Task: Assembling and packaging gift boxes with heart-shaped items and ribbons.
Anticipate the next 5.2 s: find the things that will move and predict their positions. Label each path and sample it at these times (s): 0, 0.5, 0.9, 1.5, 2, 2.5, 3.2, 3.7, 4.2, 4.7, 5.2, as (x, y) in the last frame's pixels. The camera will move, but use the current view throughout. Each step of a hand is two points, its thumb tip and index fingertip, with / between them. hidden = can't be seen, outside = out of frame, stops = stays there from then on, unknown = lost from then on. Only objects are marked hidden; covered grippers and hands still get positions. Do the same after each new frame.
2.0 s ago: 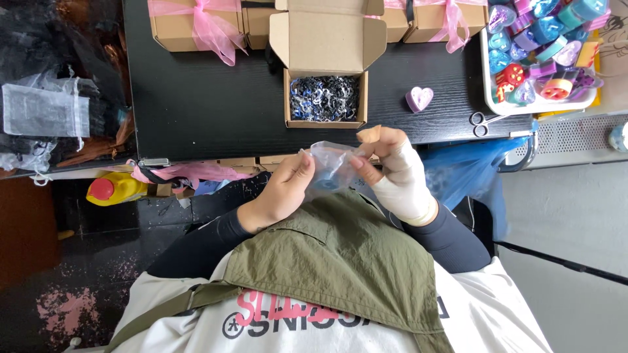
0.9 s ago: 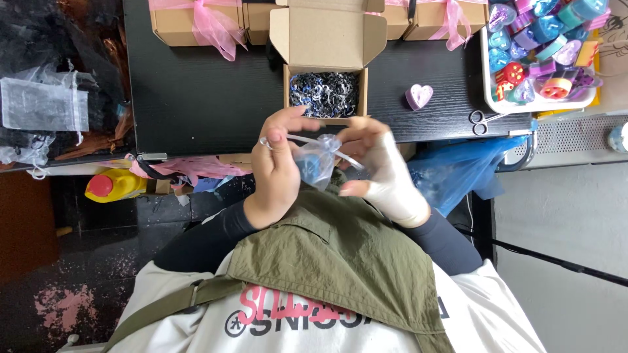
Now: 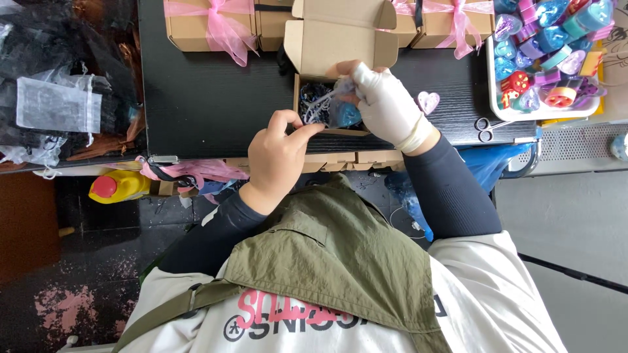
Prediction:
sheer white drawstring pouch: hidden hidden hidden (316, 129) (332, 130) (319, 127) (341, 170) (343, 176) (337, 162) (347, 171) (336, 169)
lilac heart-shaped item: (428, 102) (428, 102) (428, 102) (428, 102) (428, 102) (428, 102) (428, 102) (428, 102) (434, 106) (374, 173) (358, 180)
left hand: (307, 135)/(319, 127) (319, 123)/(319, 118) (344, 119)/(339, 106) (337, 114)/(327, 70) (336, 144)/(316, 85) (337, 139)/(301, 100) (260, 162)/(301, 107) (351, 205)/(362, 168) (343, 175)/(340, 142) (343, 176)/(348, 148) (355, 187)/(342, 157)
right hand: (358, 94)/(337, 68) (346, 110)/(355, 80) (349, 136)/(354, 125) (384, 127)/(396, 120) (352, 145)/(371, 111) (345, 159)/(365, 122) (375, 167)/(393, 126) (378, 176)/(395, 143) (413, 116)/(445, 87) (352, 208)/(370, 137) (340, 193)/(332, 169)

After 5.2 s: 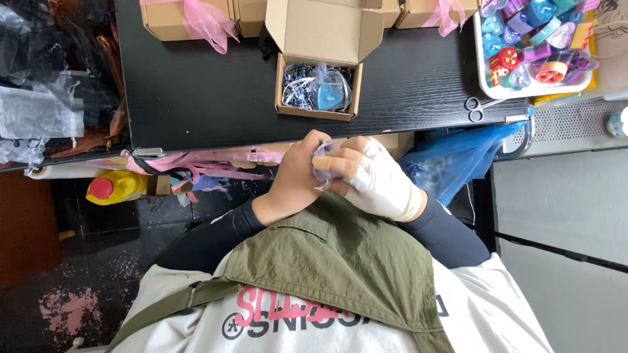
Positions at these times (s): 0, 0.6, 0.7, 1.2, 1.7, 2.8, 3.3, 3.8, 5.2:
brown cardboard gift box: (320, 76) (320, 76) (320, 76) (320, 76) (320, 76) (319, 90) (317, 92) (323, 96) (334, 145)
sheer pouch with blue heart: (330, 92) (330, 92) (330, 92) (330, 92) (330, 92) (331, 111) (331, 113) (337, 113) hidden
sheer white drawstring pouch: (325, 163) (332, 176) (328, 175) (309, 171) (301, 100) (301, 109) (300, 106) (303, 108) hidden
lilac heart-shaped item: (343, 173) (330, 181) (325, 178) (302, 173) (296, 107) (302, 114) (300, 110) (303, 113) hidden
left hand: (346, 180)/(331, 150) (329, 148)/(342, 152) (325, 143)/(336, 147) (280, 127)/(286, 130) (275, 105)/(273, 103) (301, 132)/(293, 113) (302, 117)/(287, 98) (322, 144)/(247, 58) (320, 174)/(291, 93)
right hand: (330, 187)/(319, 163) (344, 183)/(330, 177) (341, 187)/(327, 181) (365, 193)/(366, 188) (319, 92)/(311, 54) (324, 124)/(320, 95) (337, 114)/(349, 89) (373, 115)/(397, 40) (354, 151)/(396, 78)

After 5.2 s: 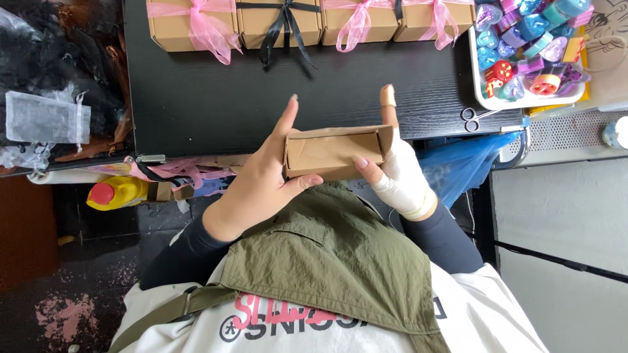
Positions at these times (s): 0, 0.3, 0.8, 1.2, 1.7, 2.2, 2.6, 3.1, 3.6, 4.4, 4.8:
brown cardboard gift box: (336, 154) (338, 156) (337, 159) (332, 158) (330, 162) (319, 108) (314, 94) stops
long pink ribbon: hidden hidden hidden hidden hidden hidden (162, 175) (163, 176) (151, 188) (171, 175) (248, 155)
thin black ribbon: hidden hidden hidden hidden hidden hidden (157, 189) (150, 188) (150, 178) (214, 189) (261, 198)
left hand: (322, 182)/(294, 103) (321, 185)/(273, 91) (318, 185)/(287, 98) (316, 184)/(280, 98) (314, 180)/(307, 151) (275, 153)/(254, 125) (127, 175)/(110, 189) (141, 173)/(122, 182) (123, 166)/(105, 169) (245, 217)/(238, 204) (248, 193)/(245, 168)
right hand: (355, 160)/(395, 90) (357, 167)/(389, 96) (357, 172)/(402, 96) (349, 166)/(409, 91) (351, 183)/(359, 155) (332, 144)/(322, 122) (320, 146)/(322, 109) (322, 137)/(321, 107) (322, 136)/(322, 106) (264, 218)/(232, 166) (288, 186)/(271, 147)

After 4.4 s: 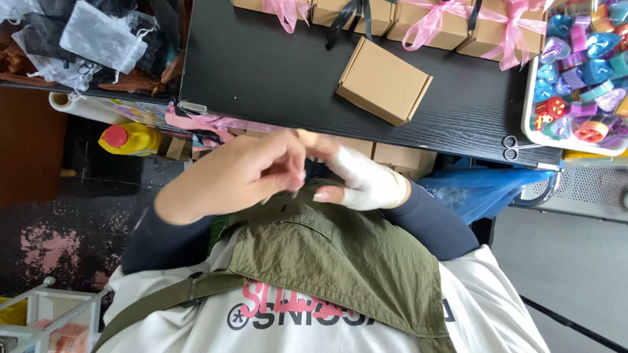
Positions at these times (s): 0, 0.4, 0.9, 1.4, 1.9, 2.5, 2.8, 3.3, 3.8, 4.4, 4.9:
long pink ribbon: (240, 126) (311, 127) (350, 142) (388, 159) (359, 154) (361, 161) (363, 156) (368, 165) (361, 174) (381, 159) (380, 155)
thin black ribbon: (260, 153) (313, 172) (325, 143) (324, 159) (221, 126) (195, 122) (190, 130) (176, 116) (203, 122) stops
left hand: (298, 186)/(295, 171) (305, 164)/(307, 138) (310, 164)/(312, 144) (237, 173)/(243, 162) (170, 94)/(161, 82) (167, 113)/(169, 106) (178, 96)/(168, 111) (188, 117)/(173, 108) (194, 124)/(157, 104) (317, 148)/(314, 162) (286, 121)/(265, 142)
right hand: (314, 192)/(302, 132) (335, 169)/(331, 126) (353, 163)/(355, 145) (433, 206)/(431, 196) (395, 168)/(392, 156) (388, 168)/(384, 155) (383, 166)/(376, 155) (380, 172)/(372, 160) (367, 182)/(357, 168) (444, 163)/(448, 146) (505, 162)/(516, 155)

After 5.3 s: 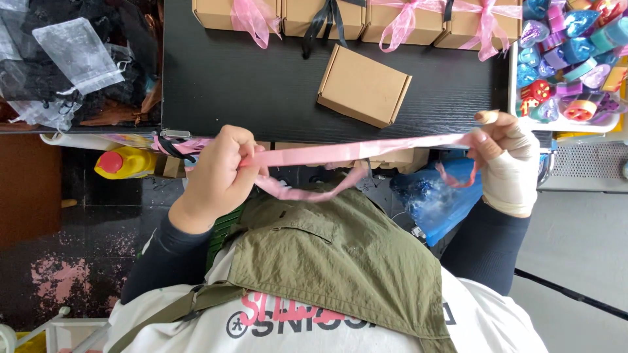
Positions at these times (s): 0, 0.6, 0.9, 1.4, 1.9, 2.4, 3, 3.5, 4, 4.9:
brown cardboard gift box: (364, 86) (364, 86) (364, 86) (364, 86) (364, 86) (364, 86) (328, 108) (336, 169) (326, 120) (339, 115)
long pink ribbon: (358, 150) (370, 151) (370, 147) (348, 148) (348, 155) (325, 161) (313, 156) (346, 144) (376, 133) (377, 129)
left hand: (255, 154)/(247, 150) (266, 184)/(248, 186) (266, 152)/(250, 163) (232, 123)/(228, 112) (238, 179)/(252, 120) (239, 185)/(262, 179) (305, 127)/(322, 125) (322, 153)/(334, 118) (319, 101)/(298, 67) (329, 99)/(346, 53)
right hand: (474, 135)/(479, 128) (504, 118)/(511, 106) (520, 127)/(529, 118) (481, 136)/(485, 116) (472, 131)/(473, 113) (392, 131)/(424, 67) (327, 156)/(379, 104) (370, 144)/(340, 118) (397, 131)/(389, 105) (377, 130)/(384, 94)

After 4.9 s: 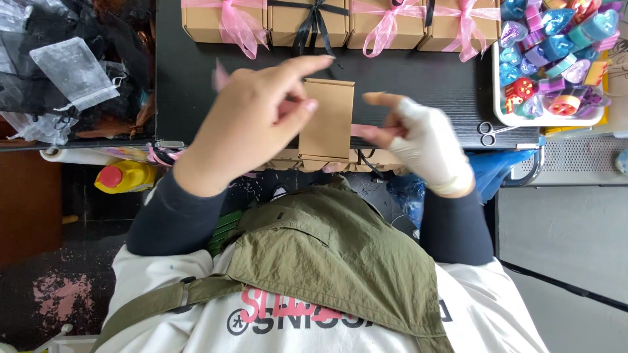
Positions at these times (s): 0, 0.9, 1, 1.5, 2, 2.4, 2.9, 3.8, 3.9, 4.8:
brown cardboard gift box: (325, 120) (328, 126) (328, 125) (327, 126) (332, 123) (318, 118) (321, 117) (338, 125) (337, 125) (334, 121)
long pink ribbon: (365, 131) (380, 129) (383, 130) (386, 129) (398, 126) (376, 122) (356, 119) (385, 114) (385, 115) (376, 125)
left hand: (314, 104)/(327, 60) (344, 175)/(360, 89) (343, 177)/(365, 93) (344, 178)/(366, 94) (343, 171)/(379, 117) (333, 165)/(361, 115) (339, 167)/(365, 104) (345, 174)/(373, 115) (345, 174)/(373, 114) (346, 168)/(365, 120)
right hand: (366, 132)/(371, 97) (426, 115)/(413, 115) (436, 120)/(426, 120) (434, 119)/(437, 129) (451, 106)/(450, 124) (468, 105)/(469, 112) (363, 107)/(364, 75) (444, 99)/(452, 86) (444, 102)/(454, 85) (421, 157)/(439, 132)

